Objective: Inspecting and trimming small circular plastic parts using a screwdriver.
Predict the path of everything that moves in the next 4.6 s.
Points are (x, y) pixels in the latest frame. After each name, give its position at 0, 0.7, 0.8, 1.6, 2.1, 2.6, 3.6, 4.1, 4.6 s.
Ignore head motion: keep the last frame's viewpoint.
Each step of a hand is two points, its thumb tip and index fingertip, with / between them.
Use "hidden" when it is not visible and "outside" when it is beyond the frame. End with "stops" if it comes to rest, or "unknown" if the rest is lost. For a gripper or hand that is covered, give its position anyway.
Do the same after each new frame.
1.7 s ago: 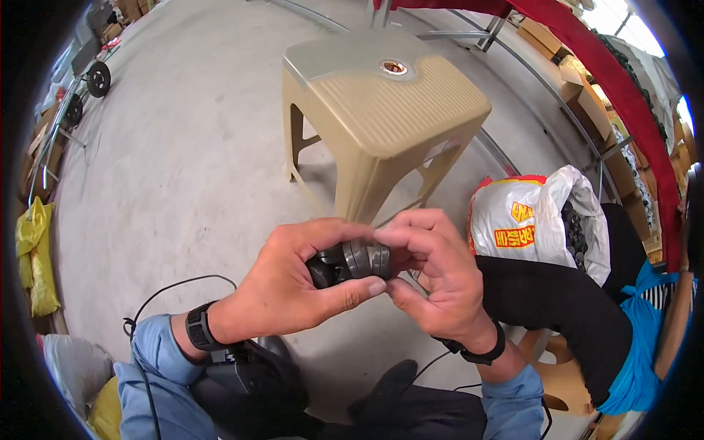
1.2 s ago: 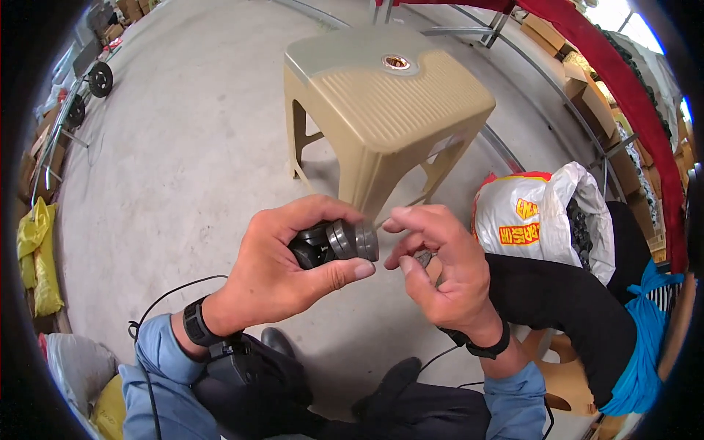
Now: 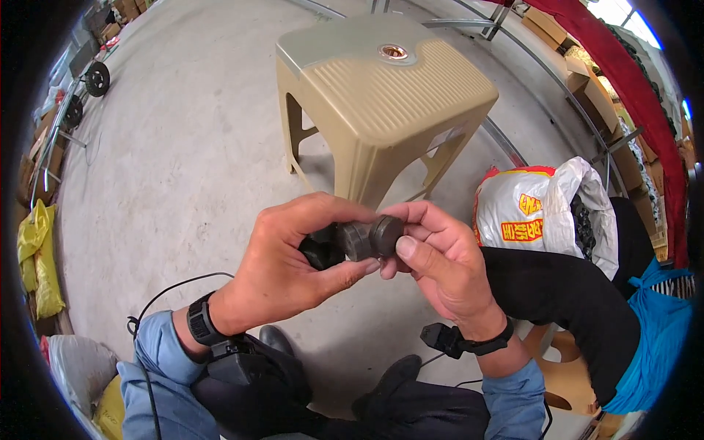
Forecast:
dark round plastic cap: (359, 242) (361, 242) (364, 245) (394, 243) (388, 253) (395, 239) (389, 220) (391, 222) (384, 239)
dark round plastic cap: (386, 235) (388, 243) (406, 244) (406, 272) (400, 272) (404, 263) (413, 246) (417, 243) (413, 251)
dark round plastic cap: hidden hidden hidden hidden hidden hidden (343, 244) (362, 245) (356, 265)
left hand: (368, 266)/(367, 221) (373, 270)/(375, 227) (375, 273)/(381, 224) (383, 270)/(390, 217) (386, 273)/(392, 229) (384, 256)/(384, 219) (353, 203)/(370, 211) (360, 223)/(367, 214) (368, 234)/(377, 230)
right hand: (404, 242)/(385, 215) (408, 236)/(376, 220) (398, 244)/(376, 226) (411, 218)/(370, 227) (405, 218)/(372, 237) (403, 218)/(378, 207) (388, 236)/(390, 201) (384, 241)/(395, 204) (384, 254)/(383, 217)

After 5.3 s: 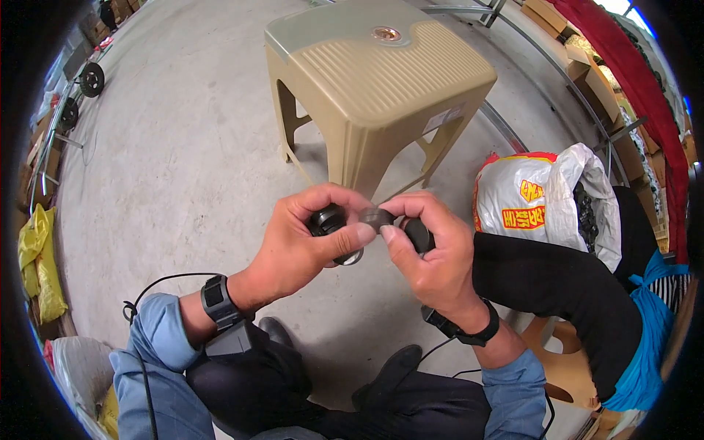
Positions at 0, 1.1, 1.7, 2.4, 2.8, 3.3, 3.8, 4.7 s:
dark round plastic cap: (377, 220) (385, 218) (404, 82) (393, 71) stops
dark round plastic cap: (418, 234) (424, 232) (438, 87) (418, 201) (424, 201) (426, 197) (428, 193) (428, 207)
dark round plastic cap: (349, 255) (348, 255) (328, 179) (361, 189) (372, 191) (383, 195) (376, 178) (380, 188)
left hand: (368, 234)/(365, 216) (357, 221)/(367, 205) (312, 160)/(326, 149) (345, 169)/(361, 163) (353, 171)/(371, 171) (372, 203)/(375, 184) (352, 181)/(369, 181) (354, 200)/(360, 174)
right hand: (390, 234)/(390, 209) (391, 233)/(396, 208) (419, 75)/(416, 67) (367, 215)/(363, 162) (370, 217)/(382, 168) (386, 216)/(393, 172) (384, 197)/(390, 167) (392, 199)/(391, 175)

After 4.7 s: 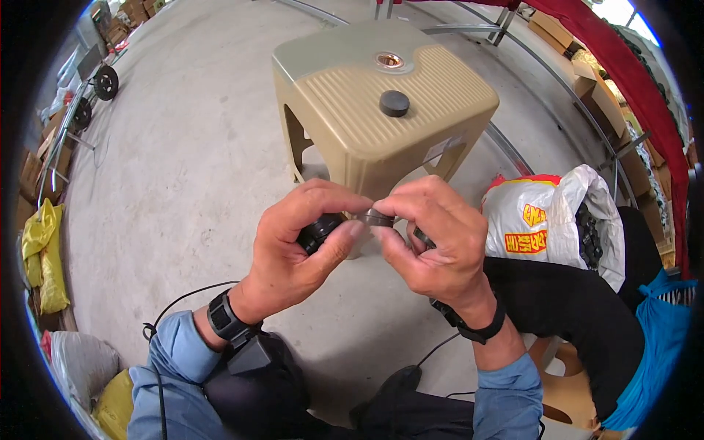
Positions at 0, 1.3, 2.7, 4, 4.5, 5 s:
dark round plastic cap: (424, 236) (393, 229) (416, 217) (407, 236) (409, 231) (403, 230)
dark round plastic cap: (377, 218) (368, 110) stops
dark round plastic cap: hidden (349, 219) (365, 214) (352, 227) (357, 218) (349, 213)
dark round plastic cap: hidden (352, 232) (370, 228) (360, 243) (365, 233) (341, 219)
dark round plastic cap: hidden (324, 247) (310, 250) hidden (318, 263) (314, 239)
left hand: (354, 228)/(361, 203) (323, 188)/(365, 210) (312, 177)/(369, 199) (350, 237)/(355, 199) (350, 224)/(370, 209) (348, 240)/(353, 197)
right hand: (390, 228)/(388, 206) (360, 237)/(364, 210) (372, 235)/(371, 202) (362, 247)/(358, 213) (367, 237)/(366, 205) (365, 236)/(366, 195)

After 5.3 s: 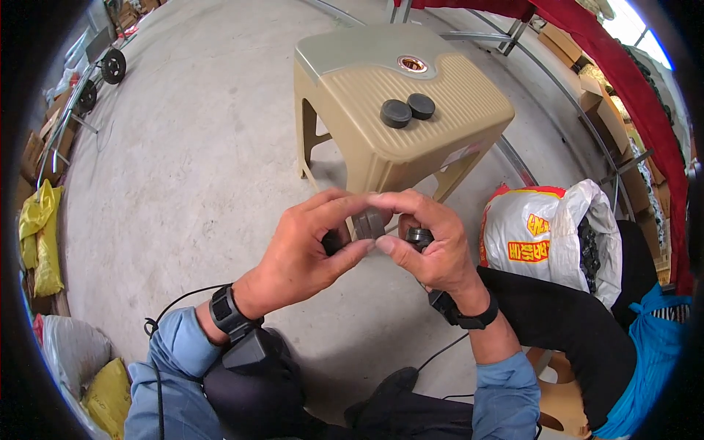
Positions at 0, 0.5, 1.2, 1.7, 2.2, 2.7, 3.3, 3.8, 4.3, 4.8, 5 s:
dark round plastic cap: (419, 238) (426, 232) (412, 240) (402, 255) (390, 266) (379, 277) stops
dark round plastic cap: (375, 222) (379, 221) (367, 233) (364, 237) (369, 229) (460, 103) (449, 101) stops
dark round plastic cap: (361, 225) (364, 224) (352, 242) (356, 251) (356, 245) (366, 235) (382, 236) (387, 251) (380, 240) stops
dark round plastic cap: (332, 242) (329, 246) (332, 262) (330, 267) (335, 266) (350, 269) (333, 246) (330, 255) (324, 244) stops
left hand: (363, 248)/(374, 197) (372, 243)/(372, 207) (345, 206)/(375, 238) (351, 215)/(378, 254) (347, 212)/(377, 244) (370, 251)/(387, 216) (364, 246)/(365, 217) (380, 271)/(366, 248) (370, 247)/(374, 229) (365, 244)/(372, 212) (370, 247)/(374, 221)
right hand: (381, 243)/(378, 203) (388, 243)/(391, 205) (372, 255)/(369, 211) (376, 257)/(359, 221) (383, 235)/(377, 217) (483, 119)/(485, 106) (398, 242)/(391, 219) (387, 258)/(394, 240) (388, 254)/(394, 234) (394, 245)/(398, 222) (389, 248)/(395, 225)

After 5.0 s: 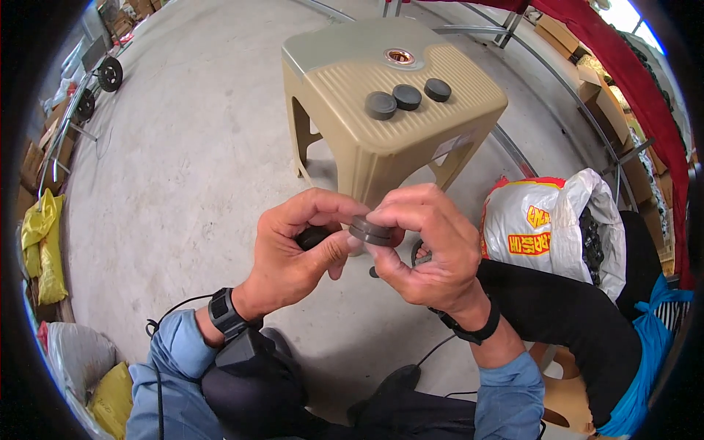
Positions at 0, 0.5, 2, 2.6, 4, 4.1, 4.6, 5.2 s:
dark round plastic cap: (372, 231) (370, 234) (417, 225) (355, 280) (364, 240) (365, 237) (371, 230) (390, 241)
dark round plastic cap: (312, 238) hidden (346, 240) (304, 264) (294, 247) (298, 252) (310, 248) (335, 225)
left hand: (359, 240)/(362, 214) (347, 235)/(354, 218) (380, 242)/(386, 228) (344, 291)/(356, 270) (347, 250)/(332, 221) (348, 251)/(337, 229) (353, 244)/(345, 230) (285, 175)/(359, 180)
right hand: (379, 241)/(381, 217) (381, 246)/(379, 219) (425, 234)/(428, 214) (370, 276)/(348, 260) (372, 257)/(361, 225) (374, 253)/(361, 223) (373, 242)/(369, 220) (344, 243)/(361, 216)

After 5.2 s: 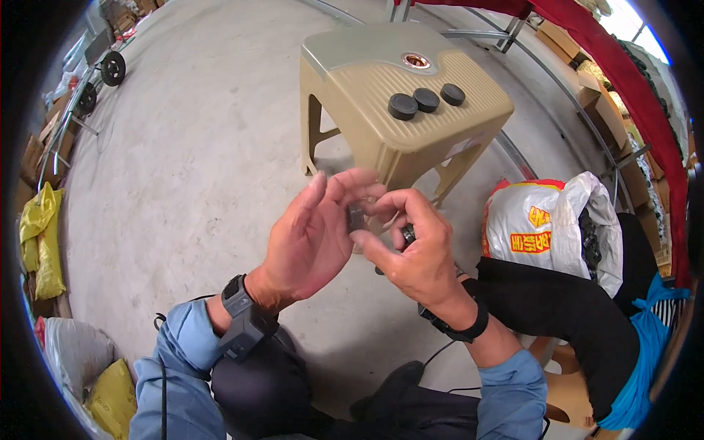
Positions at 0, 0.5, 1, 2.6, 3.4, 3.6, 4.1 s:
dark round plastic cap: (407, 234) (432, 234) (426, 234) (435, 234) (429, 240) (438, 232) (473, 155)
dark round plastic cap: (356, 218) (387, 208) (382, 207) (382, 221) (389, 219) (396, 212) (399, 106)
left hand: (311, 167)/(380, 175) (369, 231)/(380, 185) (381, 229)/(377, 190) (372, 241)/(375, 208) (376, 241)/(379, 209) (379, 239)/(380, 203) (447, 438)/(489, 409)
right hand: (363, 236)/(380, 210) (399, 224)/(404, 200) (398, 227)/(404, 201) (418, 224)/(408, 219) (391, 240)/(394, 205) (397, 235)/(399, 202) (458, 141)/(470, 129)

